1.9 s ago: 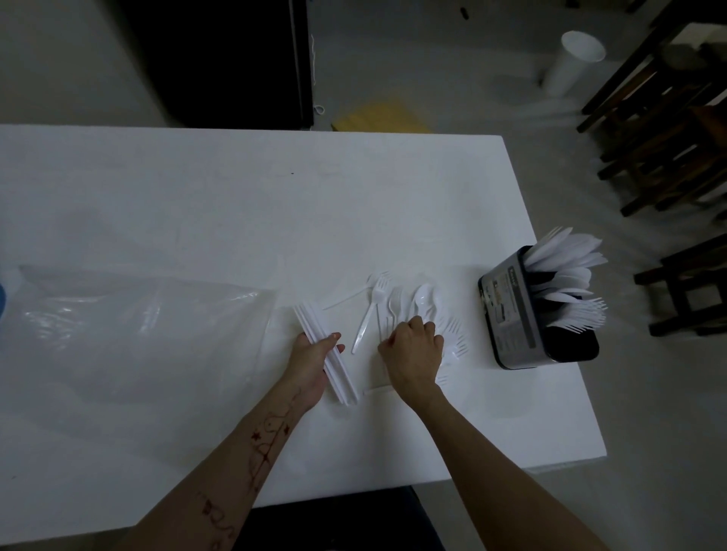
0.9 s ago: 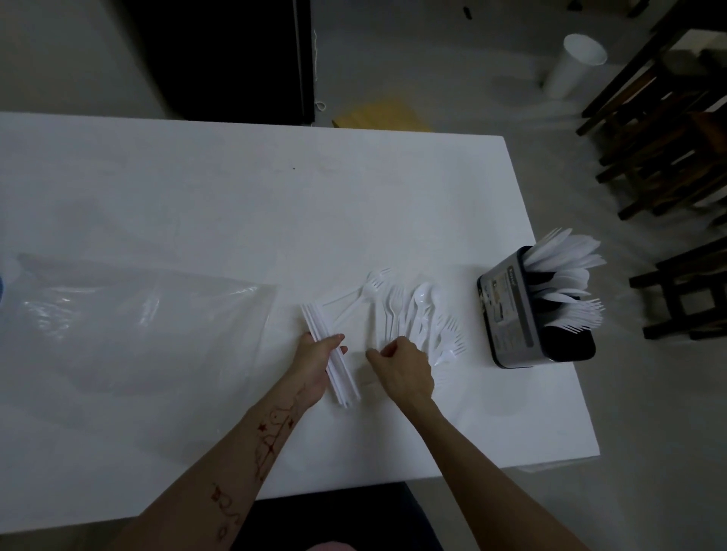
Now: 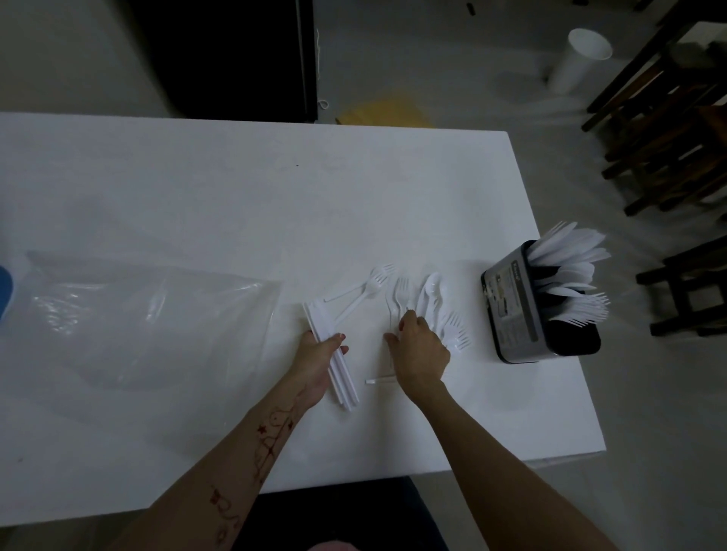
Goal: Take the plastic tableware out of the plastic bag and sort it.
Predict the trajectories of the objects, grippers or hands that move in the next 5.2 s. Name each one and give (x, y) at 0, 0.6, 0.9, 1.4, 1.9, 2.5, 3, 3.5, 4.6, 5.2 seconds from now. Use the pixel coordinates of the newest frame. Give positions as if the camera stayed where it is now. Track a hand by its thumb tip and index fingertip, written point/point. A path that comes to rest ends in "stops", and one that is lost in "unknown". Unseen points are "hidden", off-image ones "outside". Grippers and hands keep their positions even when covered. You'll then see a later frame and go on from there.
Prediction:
bunch of white plastic knives: (331, 354) (336, 348) (337, 342) (334, 352) (336, 351) (341, 350) (340, 347) (342, 348) (344, 345) (338, 355)
bunch of white plastic forks: (452, 334) (452, 334) (452, 334) (452, 334) (452, 334) (452, 334) (452, 334) (452, 334) (452, 334) (437, 317)
left hand: (344, 336)/(337, 330) (348, 327)/(343, 322) (349, 321)/(344, 315) (346, 332)/(339, 325) (347, 329)/(341, 324) (355, 330)/(350, 322) (354, 325)/(350, 317) (356, 325)/(351, 317) (360, 324)/(354, 313) (355, 334)/(344, 322)
right hand: (390, 331)/(405, 323) (380, 332)/(384, 332) (371, 340)/(372, 342) (386, 339)/(397, 318) (381, 332)/(389, 331) (389, 324)/(395, 329) (397, 338)/(419, 340) (404, 341)/(420, 345) (399, 337)/(409, 324) (389, 349)/(396, 315)

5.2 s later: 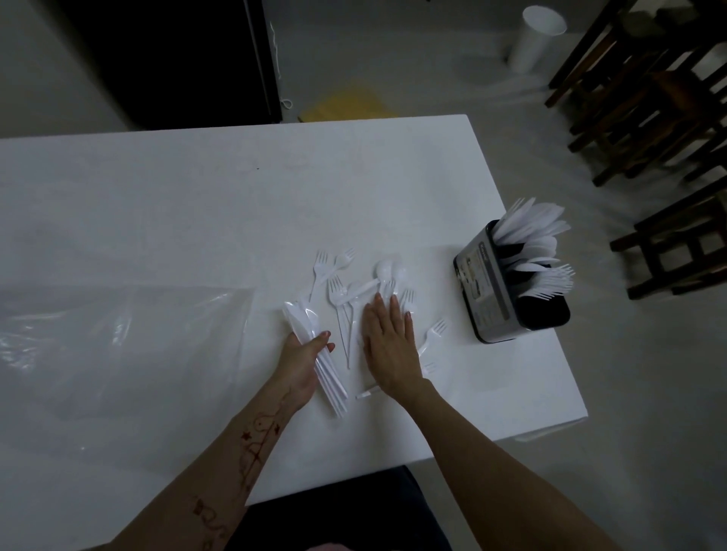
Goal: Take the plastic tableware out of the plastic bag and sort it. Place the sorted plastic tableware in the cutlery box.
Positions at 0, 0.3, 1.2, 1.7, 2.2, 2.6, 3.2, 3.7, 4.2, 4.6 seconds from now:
bunch of white plastic knives: (317, 356) (320, 356) (318, 358) (319, 363) (318, 362) (319, 368) (319, 364) (357, 311) (425, 210) (466, 195)
left hand: (331, 333)/(320, 322) (334, 332)/(325, 322) (332, 336)/(321, 325) (335, 340)/(325, 330) (334, 339)/(324, 330) (333, 344)/(322, 334) (332, 342)/(321, 333) (363, 292)/(367, 293) (437, 191)/(430, 186) (481, 181)/(470, 170)
right hand: (369, 344)/(372, 310) (372, 374)/(385, 339) (379, 411)/(371, 389) (392, 373)/(387, 370) (412, 357)/(399, 348) (397, 328)/(403, 321) (403, 324)/(409, 329) (421, 340)/(415, 340) (497, 224)/(498, 205) (524, 205)/(514, 205)

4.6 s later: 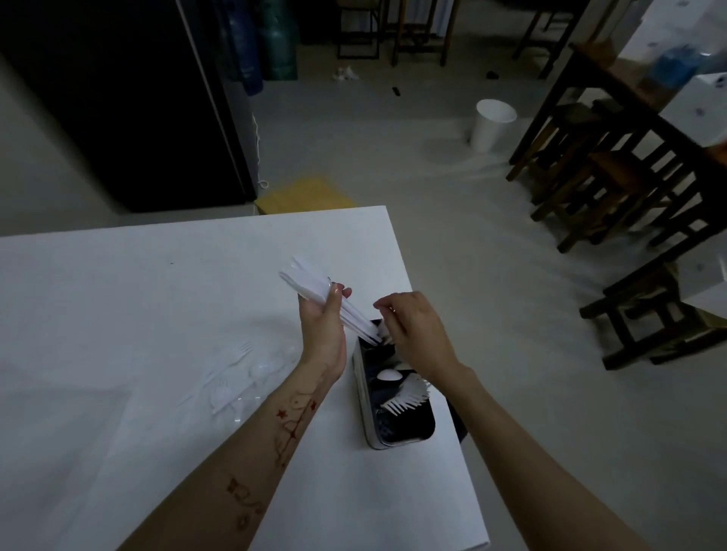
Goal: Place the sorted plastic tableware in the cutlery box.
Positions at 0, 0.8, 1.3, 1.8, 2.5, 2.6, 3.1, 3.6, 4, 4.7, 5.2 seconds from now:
bunch of white plastic knives: (328, 300) hidden hidden (390, 325) stops
bunch of white plastic spoons: (267, 380) (267, 380) (267, 380) (267, 380) (267, 380) (267, 380) (201, 415) (201, 446) (208, 439) (207, 429) (194, 442)
left hand: (337, 288)/(330, 277) (392, 339)/(380, 323) (323, 375)/(313, 345) (196, 408)/(189, 394) (194, 448)/(185, 452) (185, 439)/(182, 449) (187, 412)/(197, 420) (177, 426)/(198, 426) (191, 415)/(205, 416) (198, 419)/(205, 407) (184, 427)/(187, 428)
right hand: (387, 308)/(381, 307) (366, 312)/(356, 291) (347, 313)/(350, 278) (257, 450)/(250, 417) (229, 433)/(249, 431) (227, 429)/(242, 432) (234, 415)/(246, 422) (255, 399)/(273, 389) (256, 410)/(271, 405) (220, 412)/(225, 420) (235, 388)/(236, 396)

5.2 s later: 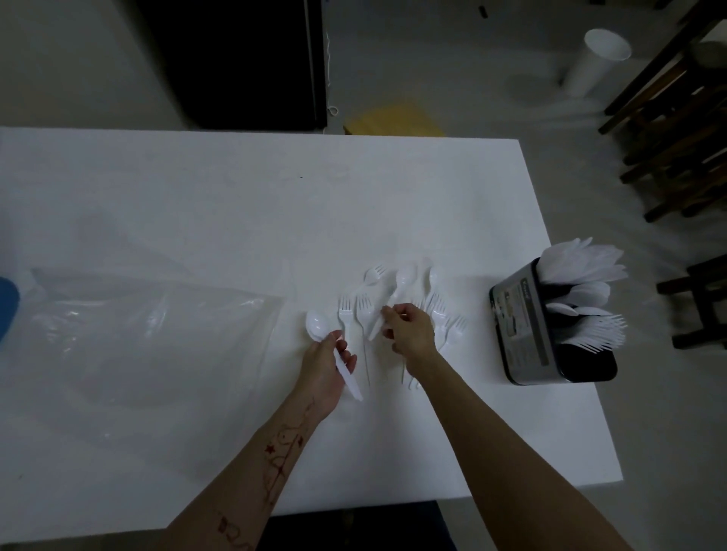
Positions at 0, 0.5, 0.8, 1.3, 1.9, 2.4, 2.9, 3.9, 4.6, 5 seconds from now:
bunch of white plastic spoons: (334, 352) (359, 347) (352, 358) (356, 360) (359, 355) (363, 350) (361, 353) (490, 273) (576, 303) (579, 301)
left hand: (344, 337)/(347, 338) (363, 330)/(374, 337) (359, 337)/(368, 344) (363, 340)/(371, 351) (372, 336)/(377, 338) (379, 342)/(381, 338) (376, 343)/(381, 341) (524, 273)/(526, 263) (534, 321)/(538, 288) (392, 340)/(393, 329)
right hand: (387, 308)/(385, 316) (374, 355)/(377, 355) (422, 344)/(432, 349) (425, 323)/(427, 330) (426, 328)/(421, 330) (409, 350)/(419, 351) (453, 352)/(462, 350) (589, 300)/(599, 301) (627, 277)/(619, 267) (446, 351)/(457, 349)

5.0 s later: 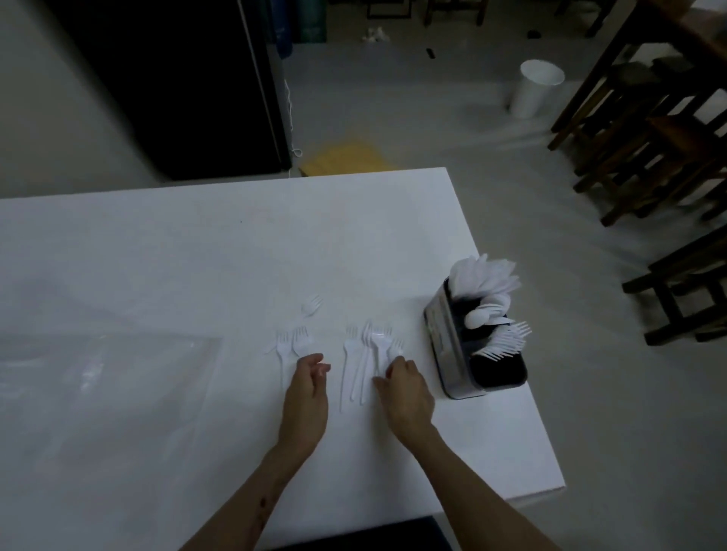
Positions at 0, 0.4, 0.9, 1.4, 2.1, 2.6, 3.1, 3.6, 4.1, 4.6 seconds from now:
bunch of white plastic forks: (368, 358) (342, 385) (332, 396) (338, 393) (332, 384) (325, 389) (301, 392) (297, 383) (291, 390) (285, 390)
left hand: (318, 369)/(322, 357) (342, 359)/(349, 359) (333, 373)/(338, 371) (339, 368)/(344, 367) (333, 369)/(338, 364) (328, 358)/(342, 367) (312, 373)/(313, 372) (310, 367)/(310, 359) (299, 375)/(307, 367) (290, 377)/(294, 368)
right hand: (379, 374)/(392, 370) (360, 383)/(367, 393) (382, 383)/(394, 386) (379, 379)/(387, 378) (378, 377)/(397, 385) (340, 388)/(335, 391) (368, 371)/(371, 374) (330, 384)/(333, 388) (353, 369)/(353, 374) (334, 381)/(346, 377)

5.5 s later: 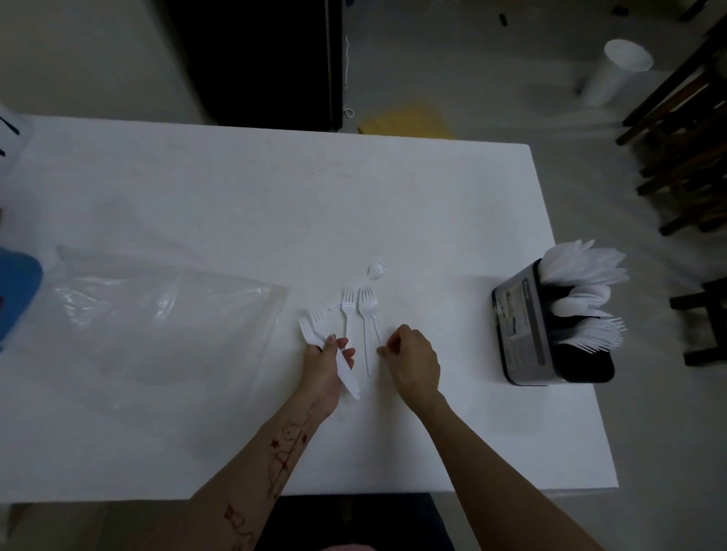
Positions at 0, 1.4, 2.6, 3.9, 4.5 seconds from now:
bunch of white plastic forks: (331, 356) (322, 352) (310, 347) (381, 325) (523, 291)
left hand: (334, 338)/(344, 338) (336, 343)/(340, 337) (314, 322)/(326, 329) (393, 314)/(395, 310) (542, 281)/(538, 281)
right hand: (382, 345)/(392, 344) (367, 345)/(381, 345) (328, 354)/(334, 355) (431, 329)/(436, 338) (597, 324)/(595, 325)

